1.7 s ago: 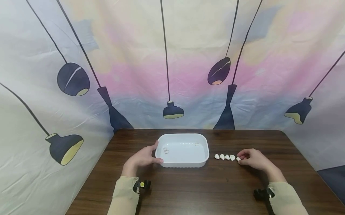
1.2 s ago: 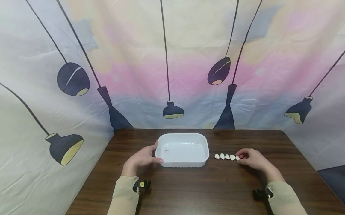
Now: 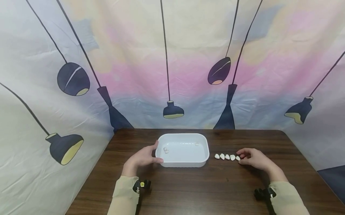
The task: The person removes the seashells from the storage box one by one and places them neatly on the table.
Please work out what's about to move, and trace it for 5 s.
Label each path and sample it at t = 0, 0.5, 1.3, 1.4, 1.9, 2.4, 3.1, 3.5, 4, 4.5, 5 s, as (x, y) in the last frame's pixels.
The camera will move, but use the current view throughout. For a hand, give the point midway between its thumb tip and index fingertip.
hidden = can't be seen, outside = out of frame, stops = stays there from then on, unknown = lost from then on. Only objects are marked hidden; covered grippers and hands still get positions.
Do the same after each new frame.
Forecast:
right hand: (234, 159) (223, 146) (171, 148) (169, 148) (164, 152) (162, 153) (161, 155) stops

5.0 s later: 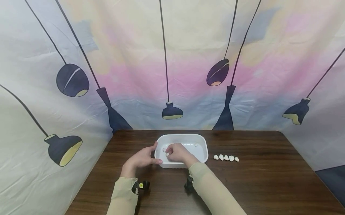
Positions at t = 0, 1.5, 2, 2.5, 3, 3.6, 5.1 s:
small white seashell: (168, 154) (168, 154) (171, 149) (180, 144) (195, 143) (222, 145) (242, 159)
right hand: (162, 156) (163, 156) (166, 151) (174, 145) (190, 144) (217, 146) (237, 161)

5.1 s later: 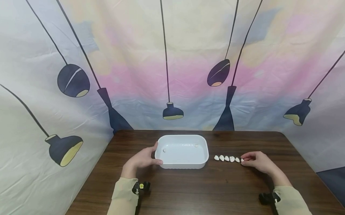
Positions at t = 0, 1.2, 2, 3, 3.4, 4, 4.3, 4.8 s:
right hand: (238, 161) (238, 162) (239, 161) (180, 148) (162, 152) (160, 150) (160, 152) (160, 153)

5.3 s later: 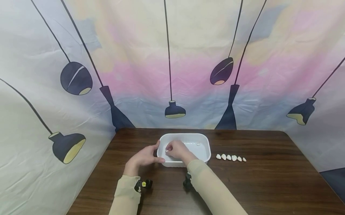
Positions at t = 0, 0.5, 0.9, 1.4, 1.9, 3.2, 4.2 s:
small white seashell: (167, 150) (167, 151) (166, 152) (166, 149) (169, 146) (196, 138) (226, 144)
right hand: (162, 153) (161, 153) (161, 154) (161, 149) (164, 148) (191, 138) (222, 145)

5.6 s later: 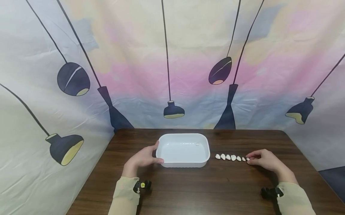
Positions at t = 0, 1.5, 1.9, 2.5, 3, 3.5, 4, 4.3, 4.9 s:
small cream-white seashell: (198, 145) (198, 145) (198, 145) hidden hidden hidden hidden hidden (186, 149)
right hand: (244, 161) (245, 159) (210, 150) (186, 146) (183, 147) (182, 148) (175, 151) (180, 148) (183, 148)

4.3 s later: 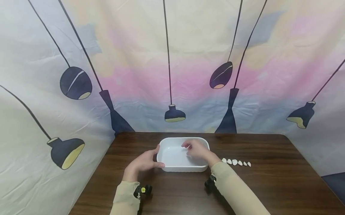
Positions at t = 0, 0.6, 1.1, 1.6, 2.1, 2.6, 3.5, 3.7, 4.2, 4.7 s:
small cream-white seashell: hidden (187, 153) (187, 152) (186, 153) (186, 152) (185, 153) (185, 152) (186, 149) (198, 145) (223, 151)
right hand: (181, 151) (184, 152) (183, 154) (184, 152) (182, 155) (180, 154) (181, 154) (181, 151) (194, 146) (219, 151)

